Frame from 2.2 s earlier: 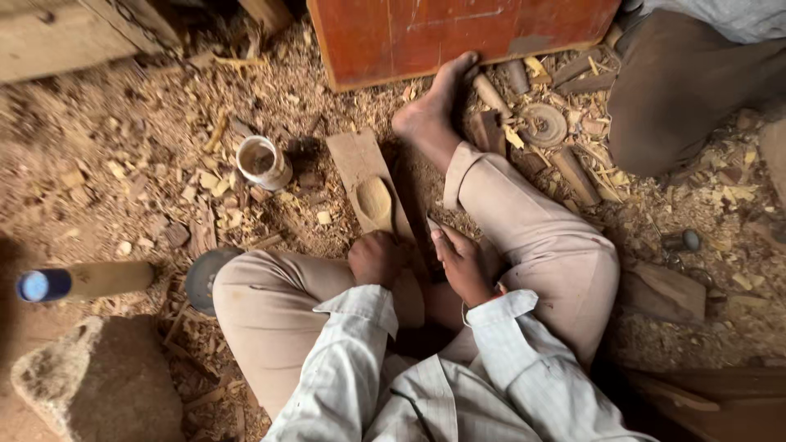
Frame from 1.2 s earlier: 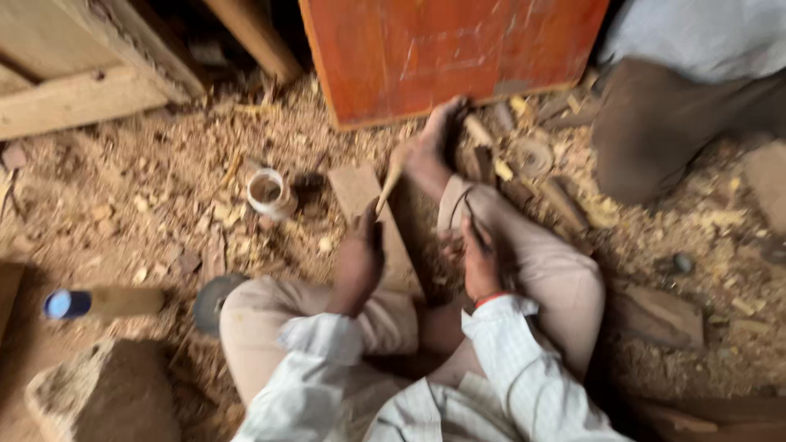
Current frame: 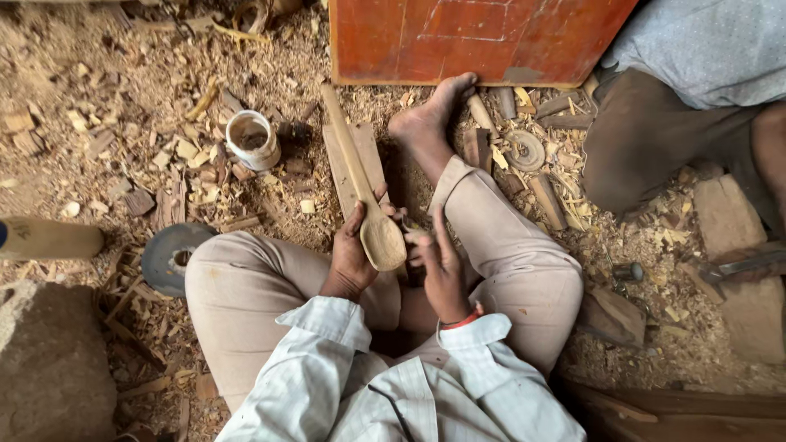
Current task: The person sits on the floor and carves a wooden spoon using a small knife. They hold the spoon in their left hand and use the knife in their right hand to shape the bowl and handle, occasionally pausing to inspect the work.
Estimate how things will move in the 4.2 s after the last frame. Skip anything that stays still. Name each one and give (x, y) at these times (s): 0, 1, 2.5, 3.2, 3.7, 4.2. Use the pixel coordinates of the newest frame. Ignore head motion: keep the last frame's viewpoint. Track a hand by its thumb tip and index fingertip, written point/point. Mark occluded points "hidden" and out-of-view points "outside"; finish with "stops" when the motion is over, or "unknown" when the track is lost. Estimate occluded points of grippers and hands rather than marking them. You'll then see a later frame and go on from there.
long wooden spoon: (360, 184) (362, 161) (379, 157) (372, 166) (390, 165) (383, 166)
small folded piece of sandpaper: (416, 235) (381, 247) hidden hidden hidden hidden
left hand: (358, 200)/(384, 185) (359, 200)/(389, 181) (364, 197)/(391, 180) (364, 199)/(393, 178) (373, 204)/(404, 185) (371, 194)/(403, 178)
right hand: (421, 241)/(430, 208) (380, 275)/(376, 253) (384, 273)/(376, 259) (381, 274)/(372, 264) (390, 274)/(378, 261) (396, 263)/(384, 240)

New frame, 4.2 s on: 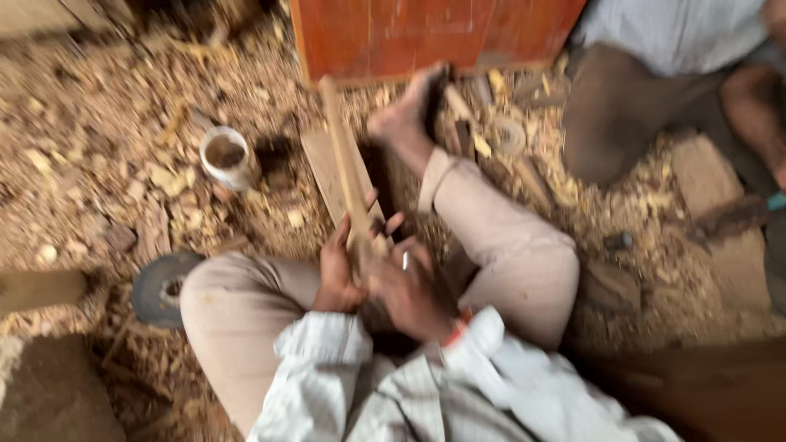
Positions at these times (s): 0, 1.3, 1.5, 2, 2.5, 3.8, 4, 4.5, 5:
long wooden spoon: (349, 178) (337, 164) (343, 186) (334, 205) (348, 184) (331, 175) (319, 175) (318, 189) (330, 176)
small folded piece of sandpaper: hidden hidden hidden (385, 280) hidden (369, 264) (361, 270) (351, 278) (348, 235)
left hand: (341, 208)/(371, 188) (341, 206)/(370, 203) (337, 207)/(366, 205) (336, 217)/(364, 212) (344, 207)/(370, 209) (325, 205)/(354, 205) (317, 205)/(344, 216) (323, 204)/(345, 220) (331, 213)/(357, 215)
right hand: (376, 275)/(360, 253) (389, 264)/(377, 249) (387, 276)/(370, 262) (382, 293)/(369, 279) (391, 273)/(379, 255) (374, 300)/(369, 272) (368, 308)/(363, 282) (356, 294)/(347, 280) (364, 277)/(357, 261)

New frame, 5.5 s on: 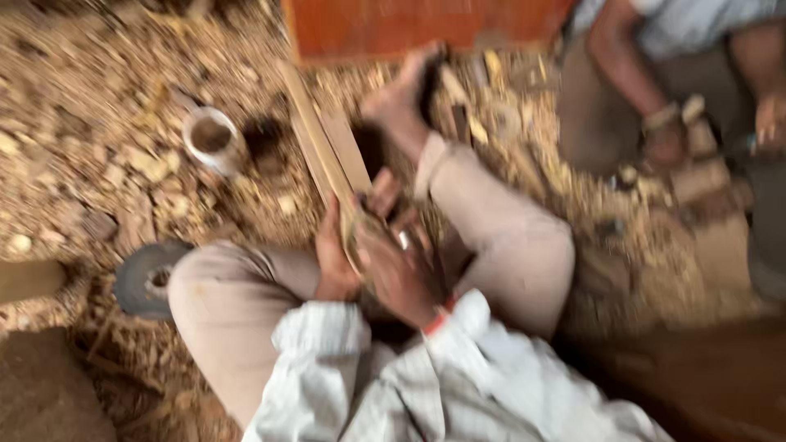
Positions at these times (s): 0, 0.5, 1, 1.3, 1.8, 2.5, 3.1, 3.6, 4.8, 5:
long wooden spoon: (332, 169) (336, 179) (315, 173) (313, 152) (301, 148) (332, 161) (336, 164) (334, 187) (323, 177) (337, 176)
small folded piece of sandpaper: (364, 221) (359, 247) (391, 226) (429, 223) (412, 241) (356, 239) (361, 253) (365, 264) (362, 234) (362, 230)
left hand: (323, 199)/(355, 207) (327, 193)/(358, 203) (312, 180)/(343, 184) (314, 183)/(349, 186) (311, 186)/(351, 172) (326, 190)/(358, 197) (325, 190)/(352, 200) (336, 202)/(364, 212) (321, 199)/(350, 209) (329, 208)/(359, 209)
right hand: (363, 263)/(354, 247) (371, 233)/(361, 218) (399, 231)/(392, 233) (456, 227)/(433, 216) (428, 249)/(412, 238) (362, 271)/(354, 251) (367, 266)/(354, 253) (375, 281)/(362, 269) (367, 274)/(356, 263) (379, 274)/(367, 263)

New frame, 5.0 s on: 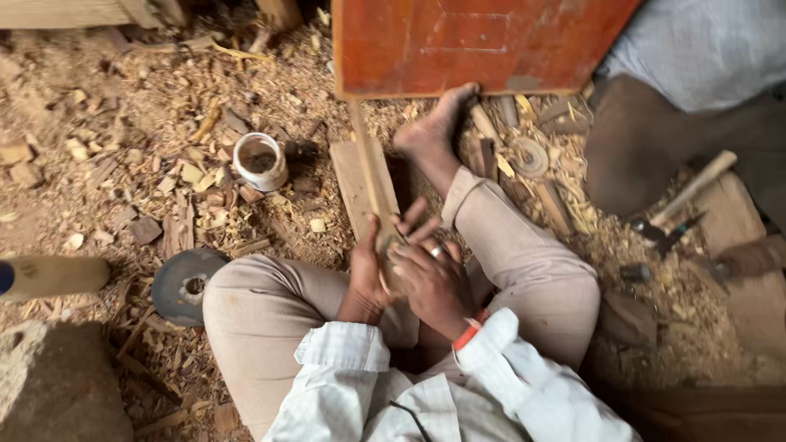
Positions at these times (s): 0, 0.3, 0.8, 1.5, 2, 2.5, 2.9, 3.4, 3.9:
long wooden spoon: (375, 196) (377, 186) (381, 179) (365, 192) (367, 181) (365, 182) (357, 194) (365, 190) (381, 200)
small folded piece of sandpaper: (393, 249) (394, 241) (392, 237) (390, 232) (430, 263) (389, 273) (383, 285) (375, 242) (395, 262)
left hand: (363, 226)/(392, 229) (370, 220)/(396, 229) (366, 206)/(395, 216) (363, 207)/(399, 211) (359, 207)/(398, 205) (369, 227)/(394, 189) (364, 224)/(392, 186) (366, 228)/(392, 193) (368, 223)/(401, 200)
right hand: (406, 293)/(395, 282) (410, 281)/(397, 272) (401, 271)/(393, 263) (414, 259)/(402, 243) (434, 276)/(422, 256) (392, 297)/(389, 273) (390, 292)/(382, 279) (396, 277)/(387, 266) (400, 296)/(395, 285)

